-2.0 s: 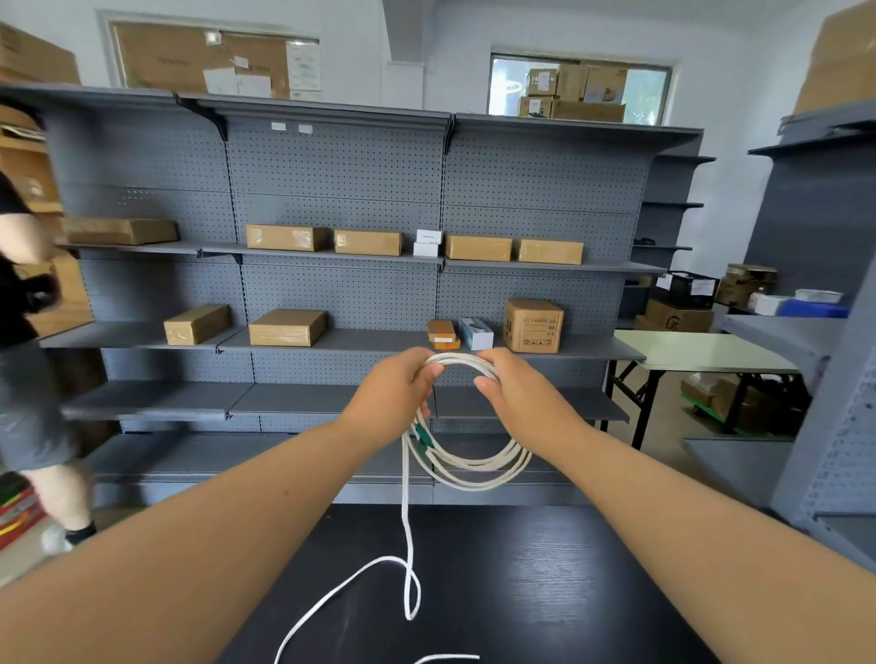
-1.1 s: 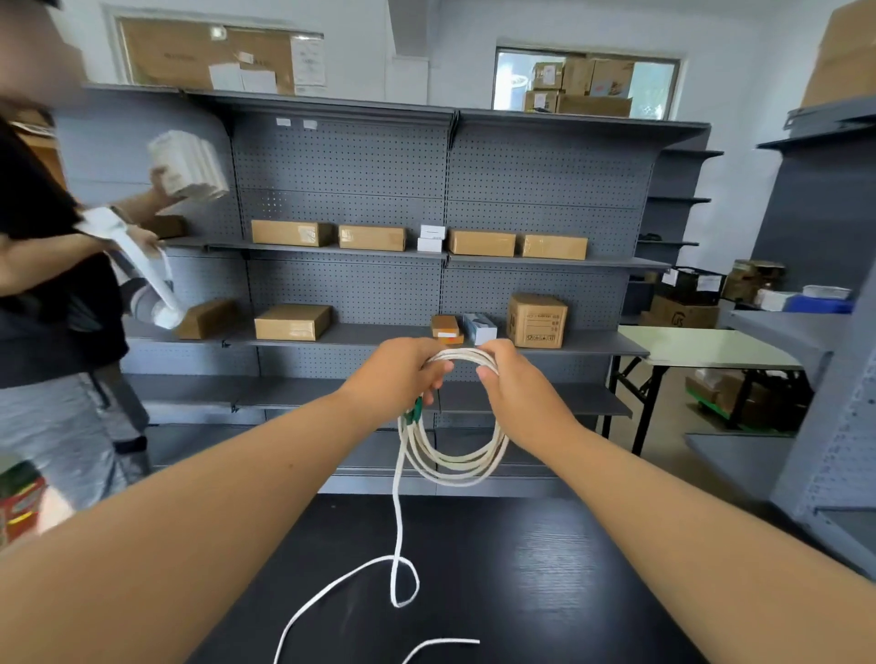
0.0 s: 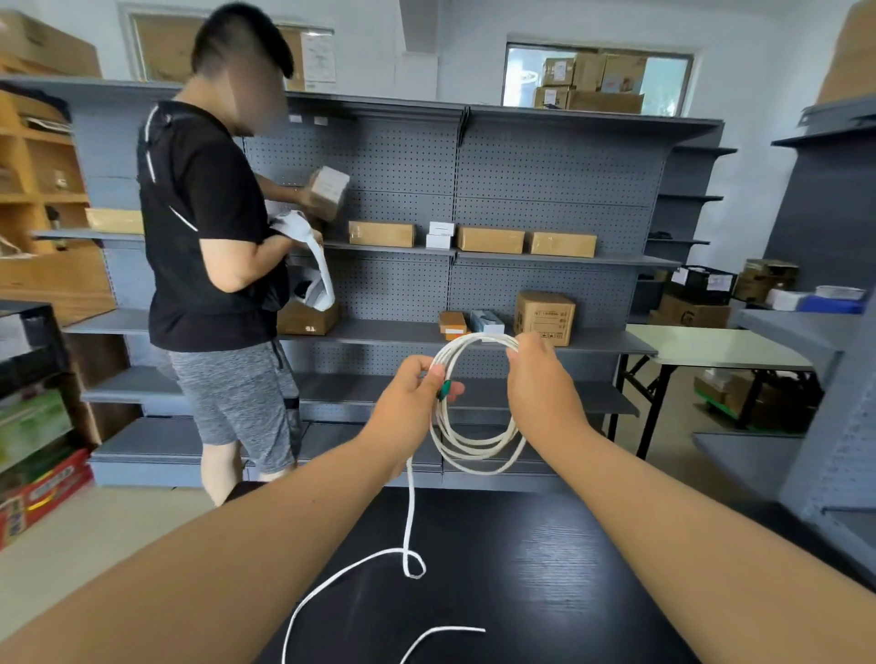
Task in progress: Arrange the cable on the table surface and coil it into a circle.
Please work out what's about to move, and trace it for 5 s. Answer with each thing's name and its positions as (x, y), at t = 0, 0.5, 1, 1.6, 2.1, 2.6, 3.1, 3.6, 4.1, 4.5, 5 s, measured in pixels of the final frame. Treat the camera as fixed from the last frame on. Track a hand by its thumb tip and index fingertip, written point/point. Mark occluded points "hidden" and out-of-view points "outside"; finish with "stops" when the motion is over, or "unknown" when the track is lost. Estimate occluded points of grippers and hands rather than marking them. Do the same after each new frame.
white cable with green tie: (476, 407) (474, 410) (450, 417) (455, 421) (455, 417) (456, 425) (441, 423) (452, 428) (447, 416) (465, 404) (466, 393)
left hand: (439, 359)/(450, 374) (449, 357)/(460, 370) (441, 346)/(440, 367) (438, 365)/(447, 365) (435, 351)/(440, 356) (436, 379)/(432, 394) (436, 367)/(422, 382) (439, 385)/(432, 403) (446, 369)/(432, 376) (445, 383)/(430, 399) (432, 353)/(437, 369)
right hand: (511, 346)/(513, 355) (519, 357)/(517, 370) (481, 358)/(477, 344) (493, 351)/(493, 361) (489, 356)/(489, 361) (505, 362)/(496, 378) (471, 373)/(469, 369) (494, 370)/(491, 378) (467, 372)/(470, 359) (485, 354)/(499, 365) (508, 350)/(517, 367)

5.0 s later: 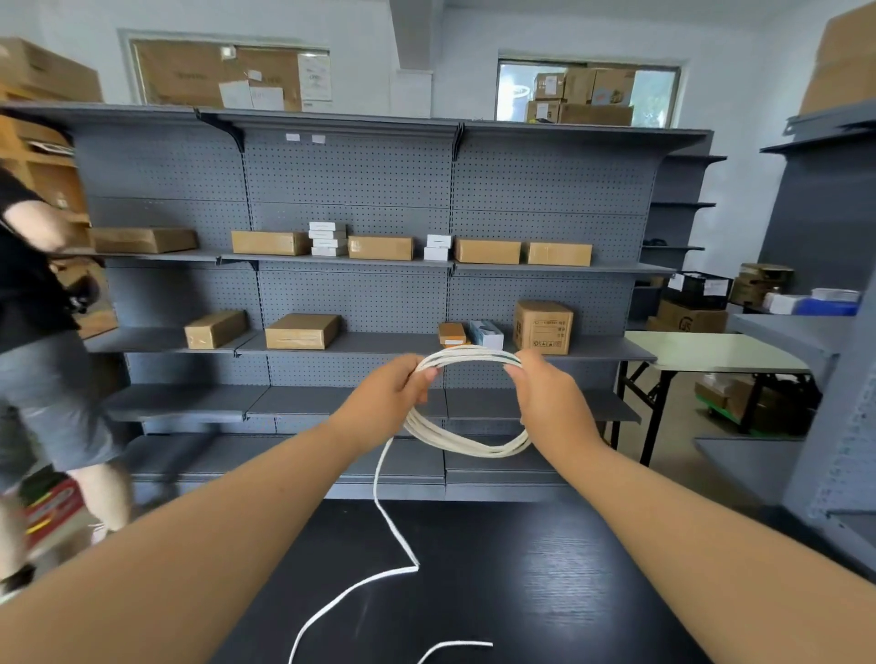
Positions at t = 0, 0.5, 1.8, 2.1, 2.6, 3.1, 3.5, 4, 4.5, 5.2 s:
white cable with green tie: (467, 404) (460, 414) (451, 421) (447, 431) (457, 446) (473, 408) (464, 405) (453, 412) (455, 432) (465, 414)
left hand: (432, 365)/(438, 381) (433, 352)/(424, 364) (452, 360)/(444, 360) (449, 370)/(443, 371) (454, 396)/(443, 399) (450, 388)/(448, 391) (446, 368)/(442, 373) (439, 366)/(436, 370) (451, 392)/(442, 394) (437, 380)/(429, 388)
right hand: (507, 361)/(517, 377) (479, 372)/(477, 348) (480, 370)/(482, 352) (472, 372)/(463, 361) (473, 379)/(480, 383) (520, 356)/(518, 372) (509, 374)/(506, 362) (497, 370)/(492, 351) (479, 382)/(488, 389) (503, 365)/(508, 380)

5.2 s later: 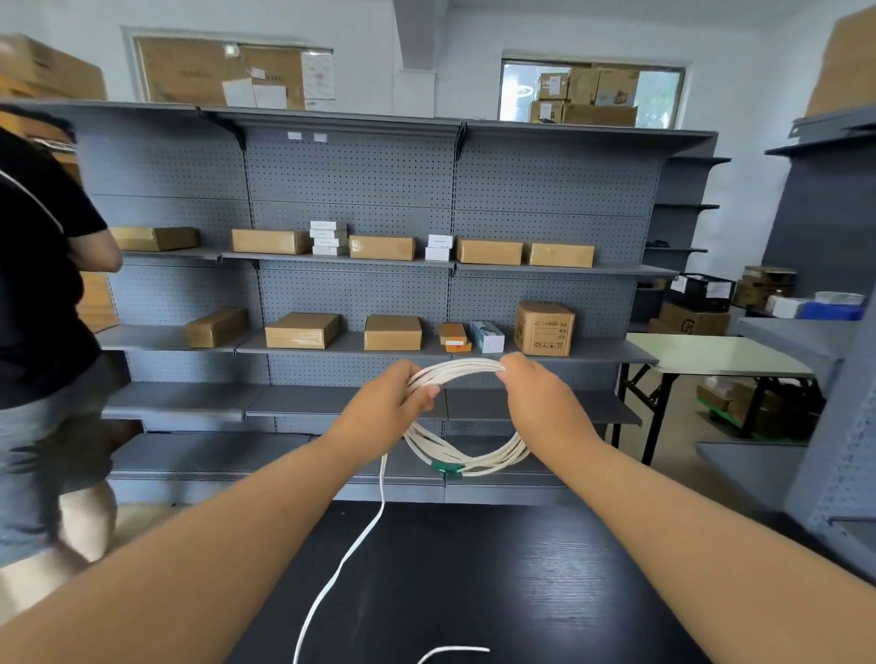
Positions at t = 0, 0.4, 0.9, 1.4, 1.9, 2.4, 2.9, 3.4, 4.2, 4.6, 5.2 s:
white cable with green tie: (463, 419) (459, 418) (459, 425) (468, 435) (470, 419) (458, 438) (455, 450) (459, 434) (445, 445) (449, 442) (459, 441)
left hand: (435, 384)/(427, 392) (423, 376)/(417, 392) (429, 369)/(425, 372) (440, 384)/(434, 392) (435, 375)/(441, 378) (442, 380)/(437, 397) (434, 376)/(450, 393) (441, 397)/(444, 400) (442, 393)/(432, 406) (438, 393)/(429, 408) (449, 402)/(437, 407)
right hand: (502, 369)/(507, 384) (508, 376)/(505, 394) (480, 380)/(482, 358) (479, 383)/(493, 385) (501, 372)/(508, 380) (475, 383)/(476, 352) (479, 383)/(483, 390) (504, 377)/(501, 379) (471, 380)/(467, 381) (480, 377)/(474, 374) (468, 386)/(478, 390)

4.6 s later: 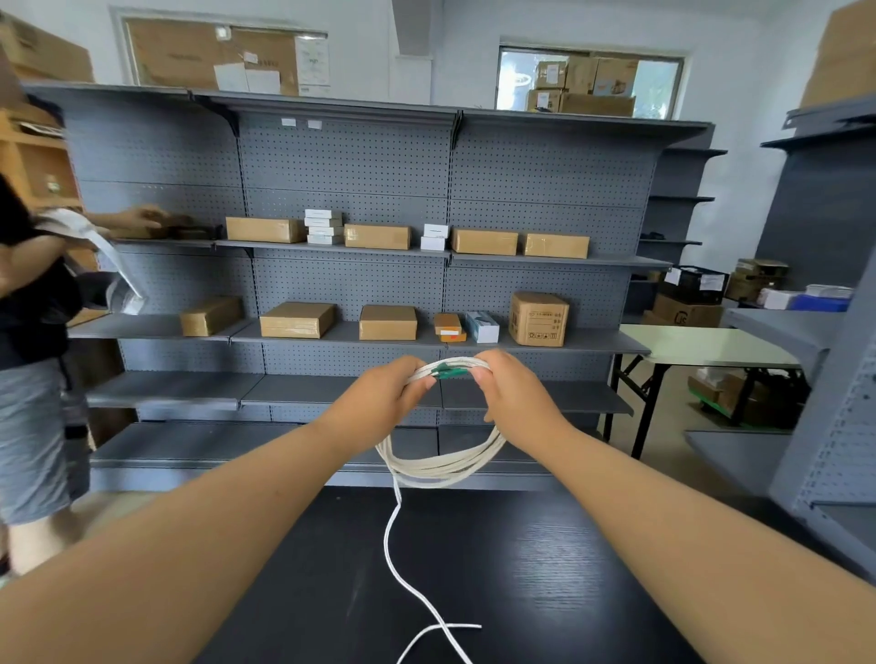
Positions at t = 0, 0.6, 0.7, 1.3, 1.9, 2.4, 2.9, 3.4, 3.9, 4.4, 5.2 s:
white cable with green tie: (442, 424) (452, 424) (458, 422) (468, 404) (453, 396) (449, 401) (453, 412) (458, 408) (427, 416) (439, 430) (449, 411)
left hand: (432, 376)/(423, 391) (443, 386)/(431, 390) (438, 394)/(434, 395) (438, 383)/(435, 397) (413, 348)/(409, 360) (419, 343)/(412, 356) (435, 358)/(440, 348) (431, 357)/(435, 368) (427, 356)/(419, 363) (449, 387)/(431, 374) (438, 378)/(423, 387)
right hand: (473, 361)/(467, 359) (461, 370)/(471, 374) (468, 367)/(478, 370) (489, 351)/(497, 353) (488, 356)/(487, 362) (462, 361)/(463, 332) (466, 359)/(479, 356) (489, 356)/(493, 364) (455, 365)/(454, 342) (480, 370)/(480, 366) (500, 360)/(501, 360)

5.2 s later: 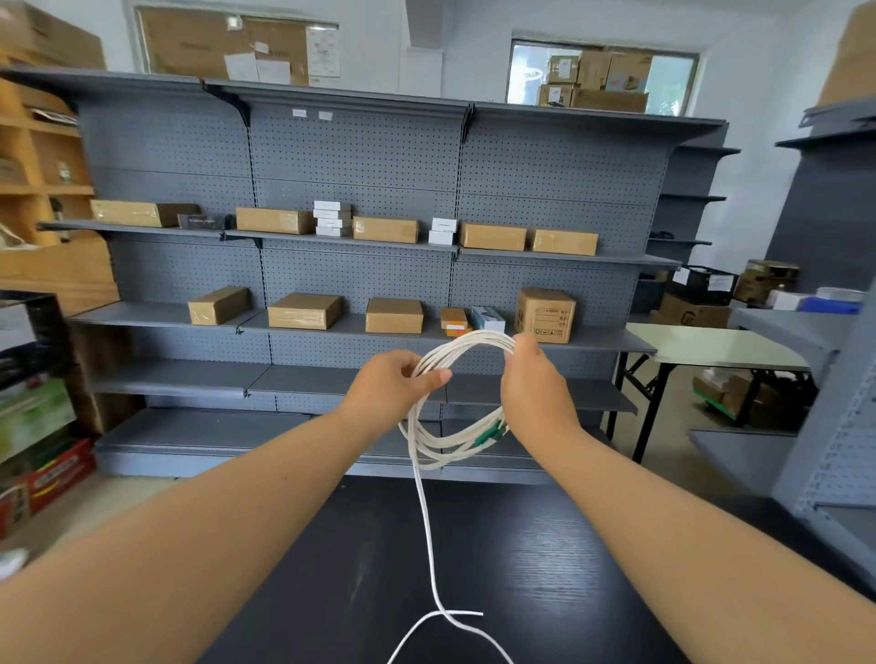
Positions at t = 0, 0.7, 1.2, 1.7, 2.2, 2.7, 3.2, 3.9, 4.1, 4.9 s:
white cable with green tie: (458, 401) (453, 371) (447, 398) (451, 405) (453, 402) (453, 416) (463, 392) (457, 390) (453, 398) (456, 415)
left hand: (448, 369)/(433, 377) (435, 330)/(426, 345) (443, 349)/(433, 361) (440, 373)/(429, 381) (440, 361)/(432, 372) (445, 386)/(432, 389) (425, 365)/(426, 376) (420, 324)/(416, 335) (424, 330)/(417, 340) (447, 352)/(446, 365)
right hand: (510, 352)/(511, 352) (501, 342)/(502, 331) (471, 344)/(466, 335) (482, 355)/(486, 366) (483, 356)/(468, 336) (470, 365)/(470, 368) (501, 339)/(493, 345) (476, 350)/(486, 311) (462, 346)/(470, 313) (477, 351)/(479, 363)

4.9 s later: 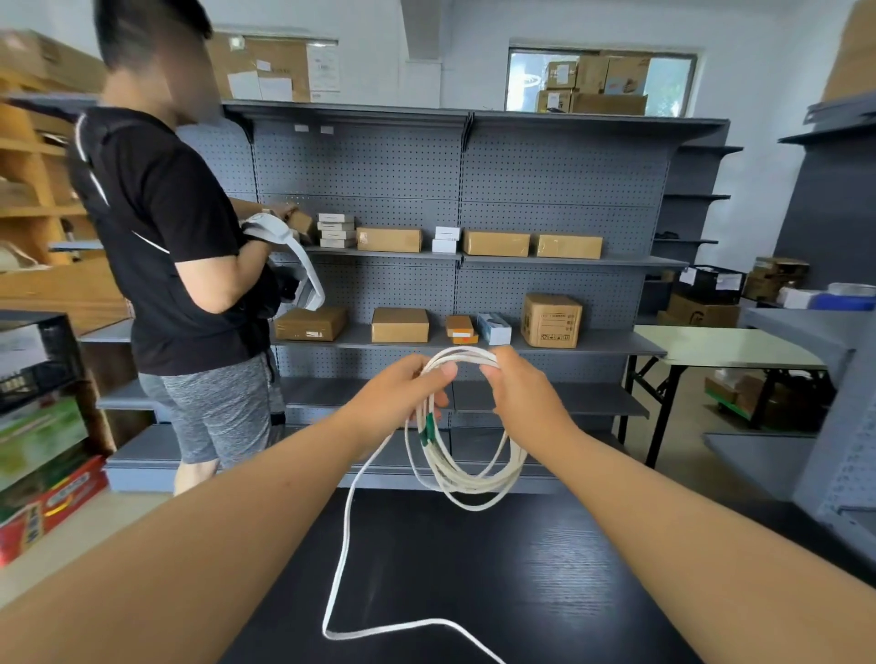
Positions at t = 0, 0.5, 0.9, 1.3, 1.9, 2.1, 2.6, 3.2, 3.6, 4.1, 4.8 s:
white cable with green tie: (464, 429) (467, 408) (438, 420) (445, 424) (451, 418) (452, 427) (465, 424) (452, 432) (464, 431) (462, 412) (438, 456)
left hand: (454, 365)/(453, 377) (444, 378)/(444, 386) (444, 372)/(433, 377) (445, 383)/(431, 380) (435, 374)/(416, 380) (443, 381)/(424, 382) (443, 397)/(430, 381) (428, 372)/(421, 378) (454, 388)/(436, 382) (443, 362)/(432, 378) (449, 416)/(432, 401)
right hand: (483, 363)/(486, 374) (505, 356)/(505, 370) (469, 372)/(466, 337) (473, 365)/(481, 372) (482, 381)/(488, 361) (462, 390)/(466, 356) (482, 371)/(483, 368) (470, 388)/(469, 362) (476, 379)/(473, 369) (497, 375)/(497, 375) (468, 393)/(479, 402)

